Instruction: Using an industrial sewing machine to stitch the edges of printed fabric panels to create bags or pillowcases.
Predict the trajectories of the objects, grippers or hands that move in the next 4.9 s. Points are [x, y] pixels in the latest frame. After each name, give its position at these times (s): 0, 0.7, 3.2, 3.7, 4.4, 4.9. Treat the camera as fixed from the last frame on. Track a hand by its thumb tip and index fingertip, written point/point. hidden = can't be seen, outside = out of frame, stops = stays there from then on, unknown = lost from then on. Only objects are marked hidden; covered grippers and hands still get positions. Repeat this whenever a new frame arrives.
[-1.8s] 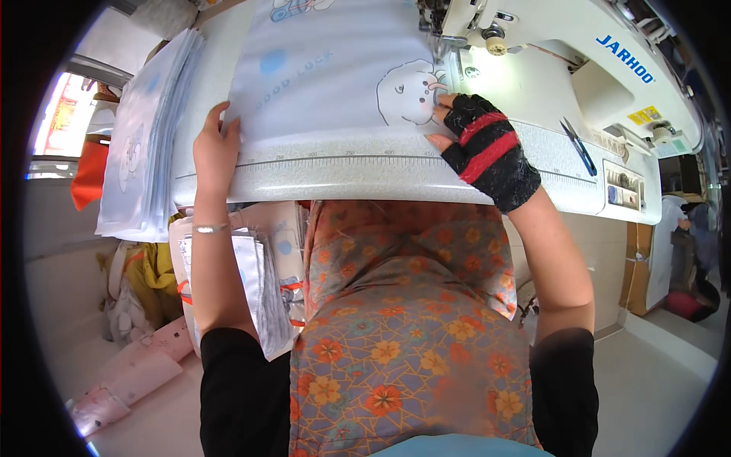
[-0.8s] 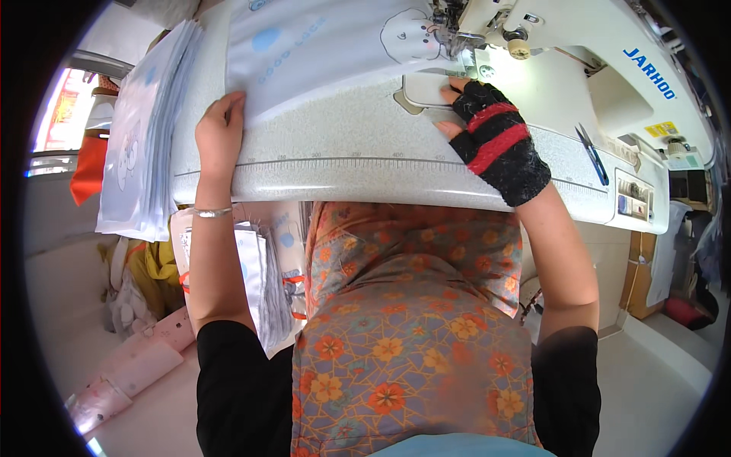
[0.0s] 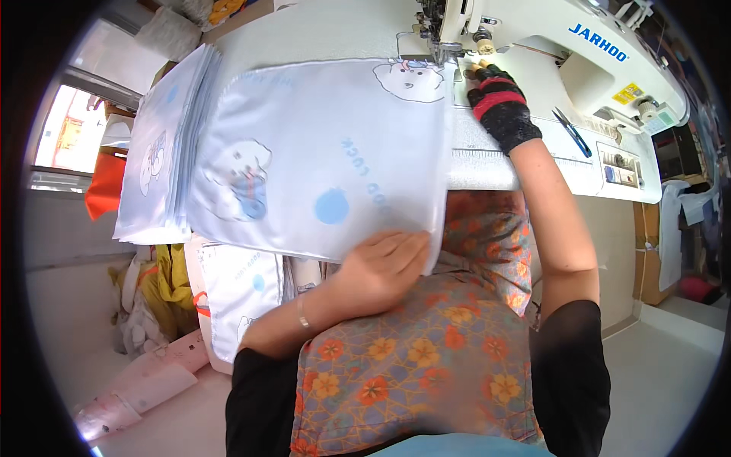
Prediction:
pale blue puppy-print fabric panel: [322, 158] [328, 127] [235, 301] [214, 267] stops
pale blue puppy-print fabric panel: [160, 143] [160, 143] [160, 143] [160, 143] [166, 128] [280, 162]
left hand: [401, 261]/[411, 246] [441, 195]/[448, 181] [274, 311]/[270, 298] [200, 194]/[180, 182] [165, 167]/[168, 163] [357, 210]/[366, 199]
right hand: [473, 88]/[468, 71] [461, 109]/[440, 94] [481, 88]/[467, 84] [477, 93]/[464, 87] [474, 98]/[458, 90] [433, 148]/[418, 129]

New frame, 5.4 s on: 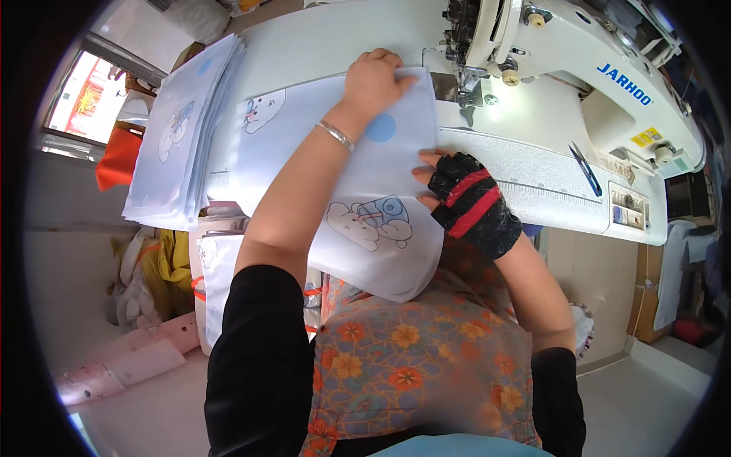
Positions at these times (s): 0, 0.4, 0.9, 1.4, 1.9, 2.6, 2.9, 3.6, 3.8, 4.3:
pale blue puppy-print fabric panel: [340, 171] [339, 171] [342, 166] [343, 168] [348, 170] [364, 179] [366, 176] [364, 169] [366, 173] [364, 155]
left hand: [408, 77]/[395, 63] [398, 75]/[389, 73] [404, 71]/[397, 57] [410, 73]/[400, 70] [425, 103]/[420, 84] [462, 122]/[457, 98] [423, 120]/[422, 96] [277, 105]/[271, 104] [408, 133]/[411, 114] [459, 153]/[461, 127]
right hand: [430, 200]/[421, 175] [426, 202]/[418, 175] [436, 161]/[435, 141] [428, 186]/[420, 177] [437, 188]/[430, 178] [464, 225]/[464, 213] [457, 238]/[457, 208] [423, 248]/[414, 244] [425, 253]/[415, 249] [433, 229]/[429, 226]

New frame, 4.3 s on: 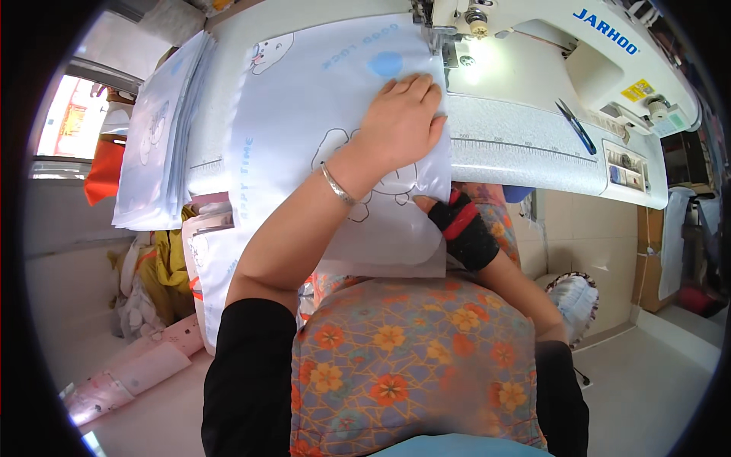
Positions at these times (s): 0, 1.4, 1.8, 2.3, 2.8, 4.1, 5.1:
pale blue puppy-print fabric panel: [340, 131] [339, 76] [338, 46] [326, 41] [309, 117] [342, 135] [324, 101]
left hand: [437, 117]/[436, 91] [276, 163]/[288, 137] [278, 118]/[291, 98] [294, 121]/[298, 116] [377, 182]/[375, 180] [402, 214]/[432, 184] [259, 174]/[269, 138]
right hand: [417, 199]/[413, 197] [443, 146]/[436, 127] [435, 112]/[431, 89] [426, 107]/[429, 74] [452, 101]/[431, 78] [438, 226]/[436, 197] [430, 193]/[429, 148]

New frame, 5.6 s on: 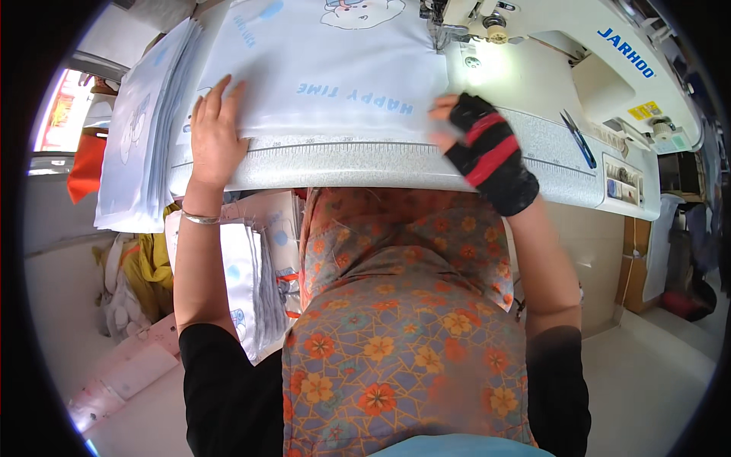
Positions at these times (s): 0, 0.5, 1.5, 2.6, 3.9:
pale blue puppy-print fabric panel: [320, 51] [322, 47] [316, 130] [335, 135] [342, 89]
left hand: [227, 127]/[246, 86] [234, 126]/[261, 92] [379, 247]/[395, 221] [229, 210]/[219, 192] [227, 159]/[214, 138]
right hand: [433, 132]/[441, 106] [429, 122]/[432, 96] [448, 100]/[438, 86] unknown

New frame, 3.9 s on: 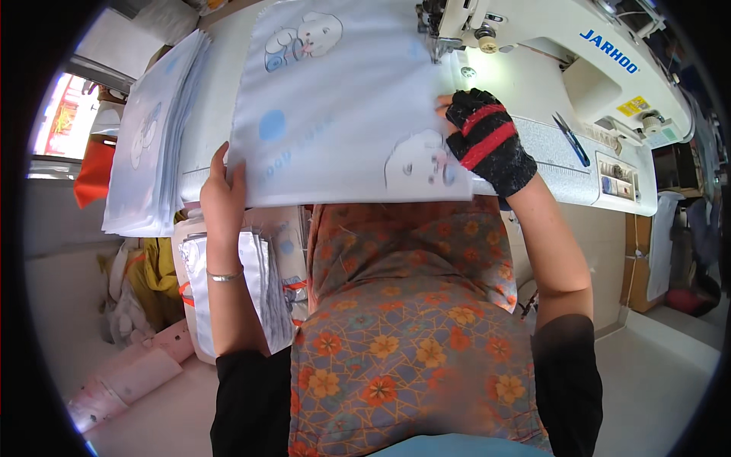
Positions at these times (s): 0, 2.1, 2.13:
pale blue puppy-print fabric panel: [348, 101] [303, 142] [306, 147]
left hand: [238, 166]/[225, 146] [343, 265]/[360, 240] [362, 265]/[379, 243]
right hand: [458, 126]/[445, 114] [452, 98]/[453, 75] [456, 96]/[455, 73]

